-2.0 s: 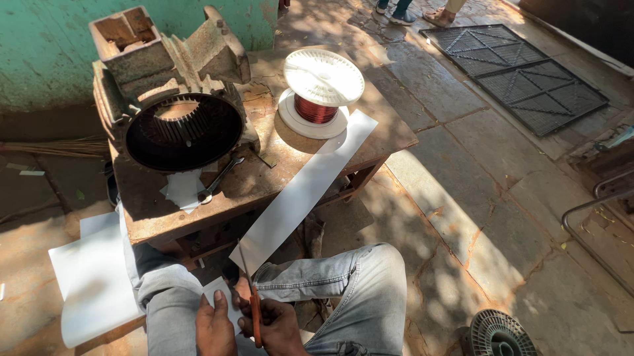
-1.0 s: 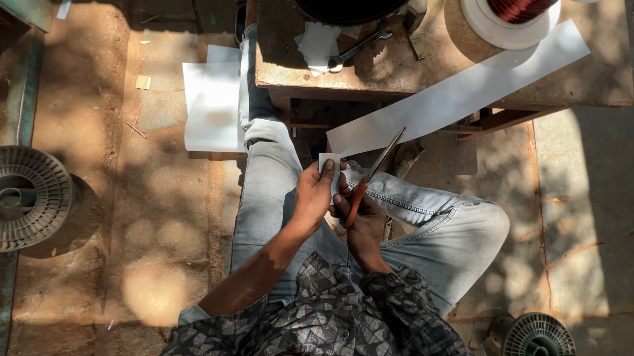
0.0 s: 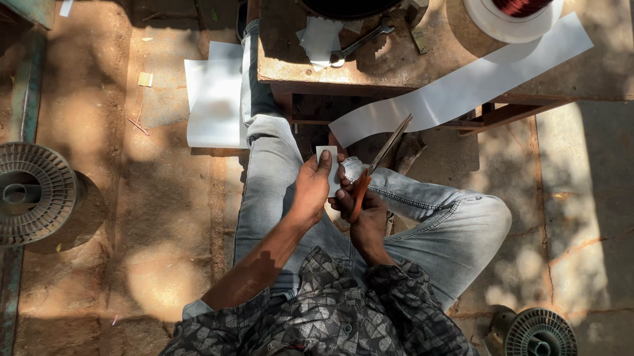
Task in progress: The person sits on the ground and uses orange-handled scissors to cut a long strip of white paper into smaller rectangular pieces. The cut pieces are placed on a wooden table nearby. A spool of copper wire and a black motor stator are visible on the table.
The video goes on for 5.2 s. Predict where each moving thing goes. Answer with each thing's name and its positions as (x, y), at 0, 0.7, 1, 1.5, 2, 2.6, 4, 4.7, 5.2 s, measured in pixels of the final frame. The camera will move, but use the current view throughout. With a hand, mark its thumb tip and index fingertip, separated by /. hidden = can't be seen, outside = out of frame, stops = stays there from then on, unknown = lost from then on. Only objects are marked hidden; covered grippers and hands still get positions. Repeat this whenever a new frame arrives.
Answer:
orange-handled scissors: (369, 172) (372, 171) (377, 145) (369, 55) (413, 109) (406, 139) (358, 175) (353, 177) (354, 177)
long white paper strip: (464, 90) (464, 90) (464, 90) (464, 90) (464, 90) (452, 98) (393, 105) (385, 112) (384, 112)
small white paper template: (327, 166) (335, 167) (306, 147) (306, 153) (304, 151) (307, 156) (310, 180) stops
small white paper rectangle: hidden (338, 174) (337, 144) (327, 55) (322, 47) (322, 47) hidden hidden hidden
left hand: (326, 150)/(343, 160) (334, 161)/(332, 158) (301, 144)/(301, 140) (301, 147)/(303, 144) (298, 145)/(300, 141) (302, 148)/(304, 148) (300, 170)/(302, 171) stops
right hand: (342, 194)/(342, 188) (344, 193)/(345, 192) (348, 166)/(347, 167) (336, 68)/(337, 72) (385, 111)/(382, 116) (377, 151)/(378, 148) (326, 192)/(330, 192) (320, 196)/(326, 194) (320, 197)/(326, 196)

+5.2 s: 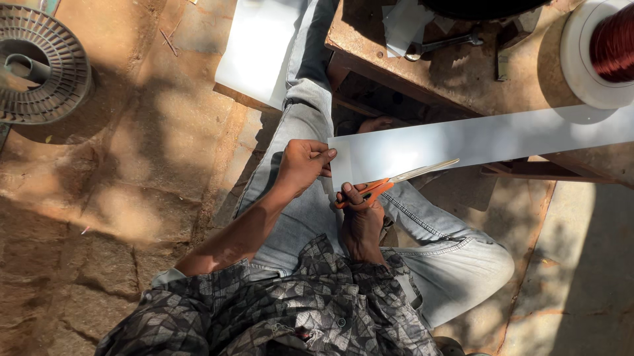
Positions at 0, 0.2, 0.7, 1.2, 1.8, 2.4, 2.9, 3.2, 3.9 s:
orange-handled scissors: (391, 181) (392, 181) (392, 181) (393, 181) (364, 245) (353, 222) stops
long white paper strip: (480, 139) (480, 140) (481, 139) (484, 139) (489, 138) (473, 136) (469, 135) (467, 136) (470, 141)
small white paper template: (341, 166) (341, 166) (341, 166) (342, 167) (335, 162) (334, 166) (333, 166) (333, 167) (315, 117)
left hand: (334, 150)/(337, 152) (334, 152)/(336, 153) (334, 151)/(336, 154) (341, 156)/(339, 159) (332, 151)/(330, 154) (330, 154)/(329, 158) (330, 154)/(329, 158) (330, 155)/(330, 160) (320, 146)/(309, 141)
right hand: (349, 187)/(354, 188) (349, 187)/(354, 188) (349, 187)/(355, 186) (350, 186)/(356, 188) (364, 259)/(363, 276) (345, 245)/(350, 257) (340, 242)/(345, 257) (339, 244)/(344, 254) (338, 243)/(348, 261)

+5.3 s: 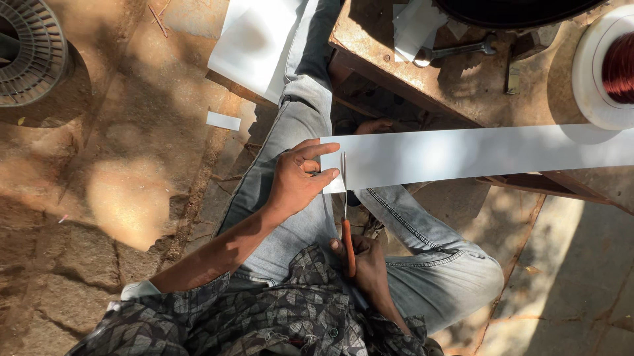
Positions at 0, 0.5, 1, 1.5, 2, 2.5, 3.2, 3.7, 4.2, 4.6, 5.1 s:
orange-handled scissors: (346, 221) (345, 216) (346, 208) (346, 203) (348, 197) (352, 192) (426, 199) (478, 187) (482, 177) (481, 187) (447, 183)
long white paper strip: (479, 152) (478, 154) (480, 153) (482, 153) (485, 150) (490, 147) (518, 147) (518, 147) (531, 154) (496, 160) (484, 150)
small white paper rectangle: hidden hidden hidden hidden hidden (338, 179) (351, 135) (421, 25) (441, 9) hidden hidden
left hand: (334, 173)/(336, 148) (334, 176)/(334, 155) (336, 177)/(334, 154) (337, 180)/(336, 155) (339, 187)/(339, 162) (339, 190)/(341, 166) (349, 144)/(346, 119) (406, 27)/(397, 18) (376, 6)/(369, 4) (251, 118)/(236, 116) (244, 126)/(231, 125)
right hand: (331, 241)/(341, 257) (331, 236)/(342, 254) (331, 229)/(339, 247) (330, 223)/(342, 242) (333, 215)/(343, 234) (335, 211)/(340, 230) (412, 200)/(397, 203) (474, 176)/(457, 168) (466, 163)/(476, 162) (453, 175)/(456, 174) (421, 178)/(418, 180)

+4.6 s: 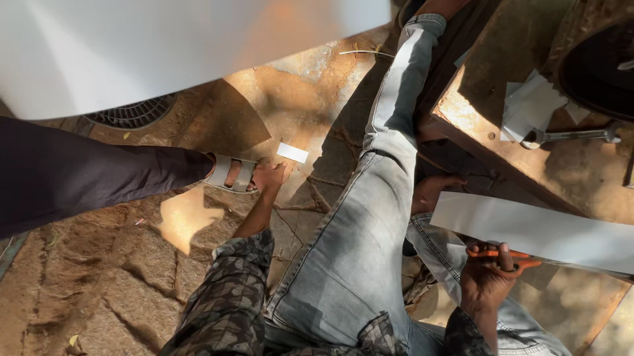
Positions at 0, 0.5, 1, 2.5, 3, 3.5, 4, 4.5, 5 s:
orange-handled scissors: (535, 261) (496, 251) (459, 228) (422, 279) stops
long white paper strip: (550, 233) (537, 223) (537, 223) (543, 256) (540, 258) (539, 259) (542, 260) stops
small white paper template: (292, 152) (280, 172) (261, 190) (382, 258) (381, 254) stops
left hand: (288, 162)/(274, 159) (279, 167)/(266, 165) (256, 184)/(257, 180) (383, 248)/(378, 241) (379, 241)/(375, 238) (381, 241)/(376, 239) (380, 241)/(376, 243) stops
right hand: (504, 245)/(505, 242) (467, 243)/(464, 243) (437, 213)/(442, 212) (398, 276)/(397, 261) (392, 279)/(391, 269) (391, 277)/(394, 273) (390, 279)/(392, 271) (391, 277)/(392, 266) (392, 283)/(389, 274)

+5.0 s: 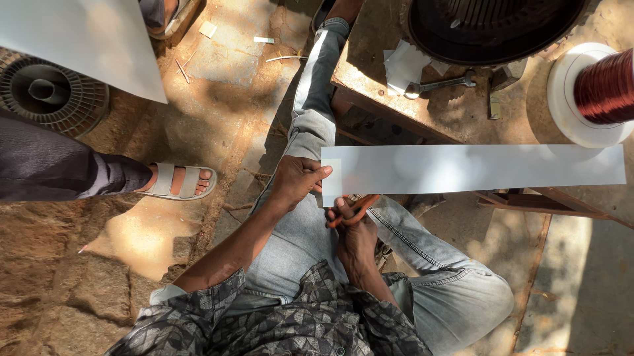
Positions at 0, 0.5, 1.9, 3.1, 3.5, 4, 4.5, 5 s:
orange-handled scissors: (369, 202) (364, 266) (346, 239) (346, 239) (345, 236) stops
small white paper template: (332, 182) (330, 185) (330, 190) (331, 191) (331, 192) (293, 179) (304, 184) (305, 193)
left hand: (330, 170)/(328, 176) (327, 170)/(327, 175) (326, 175)/(326, 178) (328, 177)/(326, 182) (327, 178)/(326, 181) (300, 163)/(303, 165) (332, 183)/(332, 164) (329, 185)/(328, 164)
right hand: (341, 204)/(341, 202) (361, 287)/(361, 306) (337, 260)/(344, 275) (335, 262)/(341, 276) (334, 258)/(339, 274) (335, 253)/(337, 267) (333, 253)/(336, 268) (332, 252)/(342, 270)

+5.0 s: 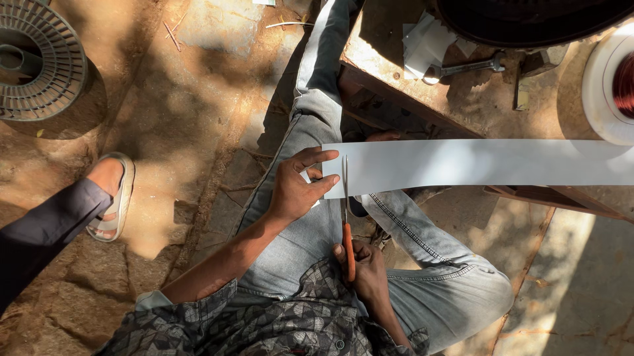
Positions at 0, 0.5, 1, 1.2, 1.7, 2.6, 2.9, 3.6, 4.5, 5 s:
orange-handled scissors: (347, 224) (347, 220) (348, 215) (348, 212) (349, 207) (349, 199) (351, 194) (429, 181) (441, 203) (423, 196)
long white paper strip: (479, 162) (481, 163) (482, 162) (483, 163) (484, 165) (484, 164) (501, 163) (501, 163) (538, 179) (496, 181)
small white paper template: (309, 185) (308, 186) (308, 186) (308, 187) (308, 188) (309, 190) (308, 190) (327, 162) (377, 28) (335, 177)
small white paper rectangle: hidden hidden hidden hidden hidden (336, 181) (336, 182) (366, 154) (424, 56) (424, 56)
left hand: (336, 178)/(335, 155) (335, 182)/(334, 158) (334, 184)/(334, 160) (336, 184)/(338, 165) (335, 187)/(335, 163) (338, 190)/(338, 166) (337, 192)/(339, 169) (357, 169)/(354, 159) (399, 28)/(391, 44) (335, 155)/(342, 154)
right hand: (334, 246)/(343, 264) (334, 241)/(338, 256) (334, 237)/(341, 253) (335, 233)/(340, 250) (335, 228)/(343, 248) (336, 218)/(347, 240) (338, 215)/(349, 238) (399, 188)/(392, 187) (419, 198)/(428, 194) (390, 191)/(390, 192)

